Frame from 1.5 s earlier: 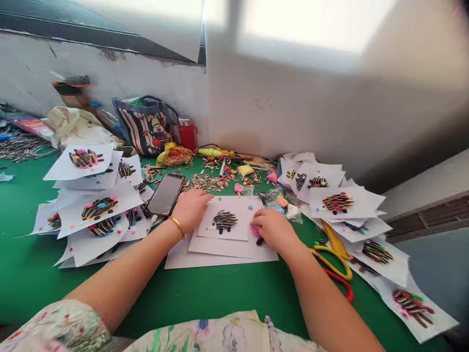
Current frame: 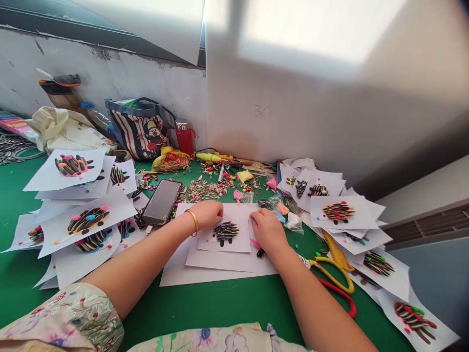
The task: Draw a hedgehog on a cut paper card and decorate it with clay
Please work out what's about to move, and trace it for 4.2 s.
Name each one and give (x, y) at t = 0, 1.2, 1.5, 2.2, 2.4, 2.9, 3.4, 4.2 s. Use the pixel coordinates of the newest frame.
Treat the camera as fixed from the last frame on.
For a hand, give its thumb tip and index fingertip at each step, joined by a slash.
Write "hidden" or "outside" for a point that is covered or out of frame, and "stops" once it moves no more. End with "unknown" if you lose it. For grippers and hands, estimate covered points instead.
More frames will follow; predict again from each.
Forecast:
sunflower seed: hidden hidden hidden (220, 219) (217, 218) (211, 215) hidden hidden
bit of blue clay: hidden hidden hidden (236, 219) (236, 221) (248, 222) stops
left hand: (219, 219)/(220, 220) (236, 218)/(232, 220) (234, 219)/(233, 221) (235, 219)/(238, 219) (237, 222)/(239, 223) (220, 216)/(223, 218) (218, 220)/(219, 225) (212, 222)/(223, 224)
right hand: (255, 220)/(251, 218) (232, 215)/(236, 214) (232, 217)/(234, 213) (236, 218)/(237, 215) (235, 220)/(238, 215) (249, 218)/(249, 219) (248, 220)/(248, 221) (247, 221)/(246, 223)

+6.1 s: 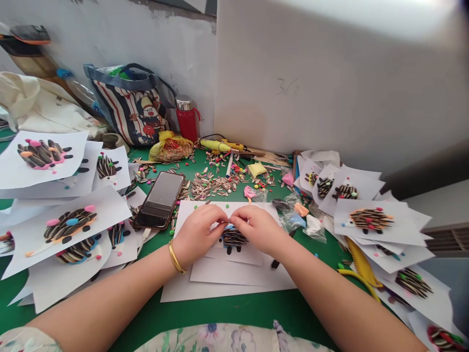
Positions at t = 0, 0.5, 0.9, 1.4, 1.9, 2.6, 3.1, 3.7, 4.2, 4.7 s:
sunflower seed: (226, 221) (236, 211) (236, 209) (236, 209) (236, 209) (236, 209) (236, 209) (236, 209) hidden hidden
tiny green clay ball: hidden hidden hidden hidden hidden hidden hidden hidden (234, 208) (221, 211)
left hand: (225, 221)/(226, 225) (219, 221)/(223, 219) stops
right hand: (232, 218)/(231, 230) (243, 205)/(240, 209) (220, 188)/(218, 190) (214, 184)/(213, 184) (213, 189)/(212, 189) (221, 190)/(218, 191) (222, 177)/(222, 180) (220, 171)/(216, 167) (236, 213)/(232, 212) (222, 217)/(218, 214)

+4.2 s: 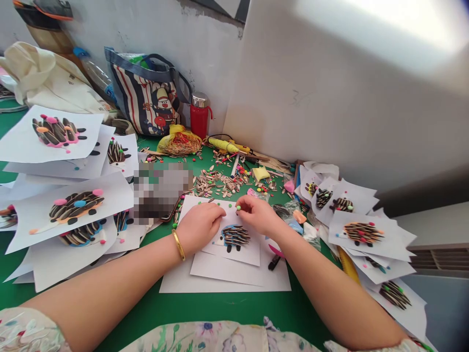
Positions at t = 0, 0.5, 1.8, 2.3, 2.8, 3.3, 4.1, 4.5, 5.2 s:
bit of blue clay: hidden hidden hidden hidden hidden hidden hidden (263, 236) (254, 243)
tiny green clay ball: (238, 207) (227, 209) hidden hidden hidden hidden hidden hidden hidden
left hand: (220, 217)/(225, 219) (224, 217)/(223, 220) (225, 216)/(226, 220) (217, 223)/(228, 227) (219, 224)/(228, 229) (219, 224)/(228, 227) (216, 219)/(227, 216) (234, 219)/(238, 218) (237, 231)/(246, 228)
right hand: (240, 213)/(236, 211) (227, 215)/(224, 211) (236, 218)/(231, 222) (237, 223)/(232, 226) (235, 222)/(232, 228) (245, 213)/(240, 216) (274, 233)/(272, 235) (263, 238)/(258, 230) (252, 245)/(245, 240)

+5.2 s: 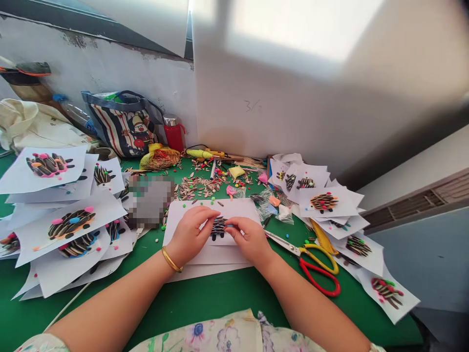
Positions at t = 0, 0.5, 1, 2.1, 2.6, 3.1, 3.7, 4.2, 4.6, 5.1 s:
left hand: (213, 219)/(220, 215) (210, 215)/(216, 213) (203, 212)/(210, 208) (209, 218)/(215, 216) (209, 219)/(214, 217) unknown
right hand: (227, 228)/(222, 226) (231, 226)/(226, 219) (233, 225)/(227, 224) (234, 223)/(230, 225) (233, 226)/(229, 224) (231, 225)/(227, 224) (229, 225)/(226, 224) (228, 225)/(225, 223) (261, 207)/(258, 197) (261, 202)/(262, 204)

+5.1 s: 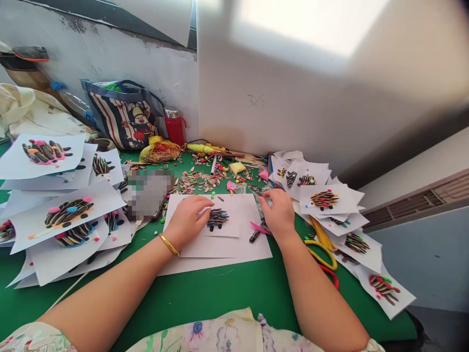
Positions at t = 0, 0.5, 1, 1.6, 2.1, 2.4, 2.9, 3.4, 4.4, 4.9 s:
small plastic bag of black clay: (262, 202) (226, 213) (231, 218) (228, 219) (232, 219) (234, 220) (234, 225) (232, 228) (231, 228) (233, 223)
left hand: (209, 209)/(215, 206) (224, 224)/(228, 206) (219, 214)/(223, 208) (221, 215)/(217, 215) (221, 220)/(221, 217) (224, 224)/(226, 218) (225, 227)/(229, 220) (223, 228)/(226, 228) (224, 226)/(228, 224) (221, 223)/(226, 225)
right hand: (261, 197)/(262, 199) (235, 227)/(233, 229) (233, 225)/(231, 214) (231, 226)/(226, 217) (236, 222)/(235, 216) (237, 221)/(235, 218) (228, 231)/(227, 224) (230, 232)/(226, 231) (230, 234)/(226, 231) (233, 229)/(232, 227)

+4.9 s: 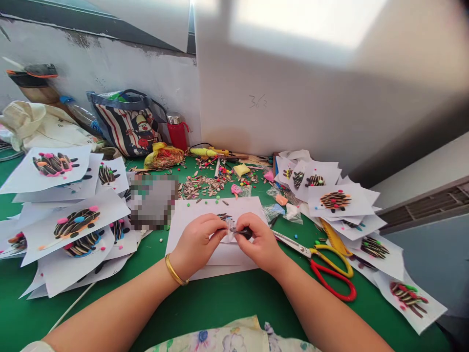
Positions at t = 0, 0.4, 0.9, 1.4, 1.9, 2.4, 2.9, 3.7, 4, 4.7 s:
small plastic bag of black clay: (239, 231) (265, 206) (267, 196) stops
pinch of black clay: hidden (226, 219) (229, 231) (236, 240) stops
left hand: (226, 230)/(232, 231) (226, 222)/(228, 214) (232, 231)/(227, 232) (237, 240)/(240, 246) (237, 244)/(229, 247) (236, 240)/(232, 244) (235, 237)/(231, 246) (236, 236)/(235, 245) (234, 237)/(233, 240) (232, 238)/(233, 241)
right hand: (239, 235)/(238, 234) (262, 209)/(260, 202) (237, 234)/(232, 220) (231, 243)/(231, 240) (233, 246)/(224, 236) (235, 242)/(226, 229) (232, 242)/(225, 235) (236, 237)/(230, 234) (238, 236)/(233, 233) (239, 240)/(235, 240)

